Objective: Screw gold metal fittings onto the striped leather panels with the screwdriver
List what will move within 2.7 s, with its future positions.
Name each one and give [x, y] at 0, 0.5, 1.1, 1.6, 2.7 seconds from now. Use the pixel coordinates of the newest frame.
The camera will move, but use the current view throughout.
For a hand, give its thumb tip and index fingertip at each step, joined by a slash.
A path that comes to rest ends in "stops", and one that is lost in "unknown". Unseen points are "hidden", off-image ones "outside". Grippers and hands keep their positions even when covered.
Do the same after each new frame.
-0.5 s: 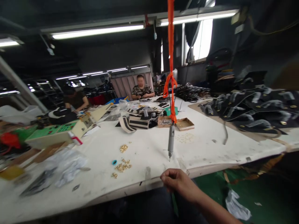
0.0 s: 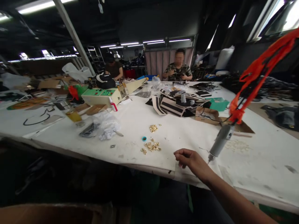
beige and black striped leather panel: [158, 106] [158, 106] [158, 101] [159, 95] [184, 160]
right hand: [175, 153]/[175, 156] [160, 126]/[159, 124] [160, 124]/[159, 126] [160, 124]/[159, 127] [193, 166]/[192, 167]

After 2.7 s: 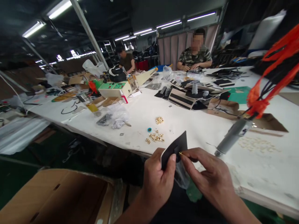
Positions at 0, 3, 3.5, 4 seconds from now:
beige and black striped leather panel: [174, 151] hidden hidden [194, 178]

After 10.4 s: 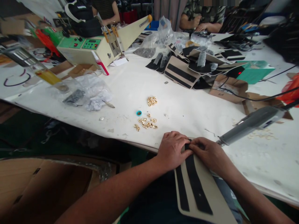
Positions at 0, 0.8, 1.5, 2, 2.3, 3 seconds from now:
grey electric screwdriver: [250, 124] [255, 127] [225, 134] [222, 133] [223, 129] [245, 137]
right hand: [190, 145]/[191, 147] [234, 123]/[233, 125] [199, 129]/[209, 138] [197, 131]/[203, 138] [192, 135]/[198, 139] [195, 135]/[201, 139]

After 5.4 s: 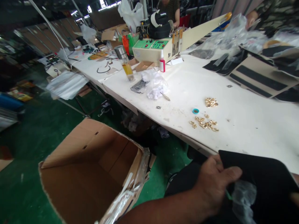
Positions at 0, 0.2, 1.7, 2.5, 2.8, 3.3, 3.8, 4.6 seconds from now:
beige and black striped leather panel: [257, 187] [257, 193] outside outside outside outside outside [271, 205]
small screw with washer: hidden hidden hidden hidden hidden outside outside [266, 218]
left hand: [246, 176]/[236, 162] [248, 180]/[243, 171] outside outside outside outside/[268, 136] [296, 165]/[273, 144] [262, 161]/[258, 148]

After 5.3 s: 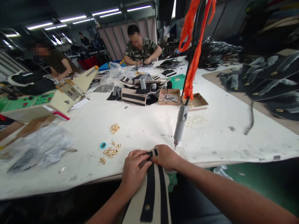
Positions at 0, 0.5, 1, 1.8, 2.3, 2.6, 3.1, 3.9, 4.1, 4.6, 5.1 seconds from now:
beige and black striped leather panel: [152, 190] [151, 180] [151, 179] [158, 189] [159, 191] [160, 195] [163, 195] [161, 190] [163, 190] [163, 195] [163, 196]
grey electric screwdriver: [180, 123] [180, 123] [180, 123] [180, 123] [180, 123] [180, 123] [180, 123] [181, 125] [178, 130] [154, 138] [153, 139]
small screw with washer: [147, 207] [144, 202] [149, 203] [158, 204] [158, 205] [161, 207] [162, 207] [162, 204] [163, 205] stops
left hand: [149, 161]/[150, 157] [148, 160]/[149, 157] [148, 161]/[149, 158] [152, 165]/[151, 161] [153, 165]/[152, 161] [153, 166]/[152, 160] [155, 168]/[152, 160] stops
right hand: [153, 160]/[154, 159] [200, 131]/[198, 130] [202, 123]/[203, 125] [207, 129]/[210, 130] [166, 161]/[170, 162] [149, 162]/[152, 165] [149, 163]/[154, 164] [173, 129]/[178, 127] [164, 131]/[171, 132] [137, 148]/[146, 151] [138, 150]/[146, 155]

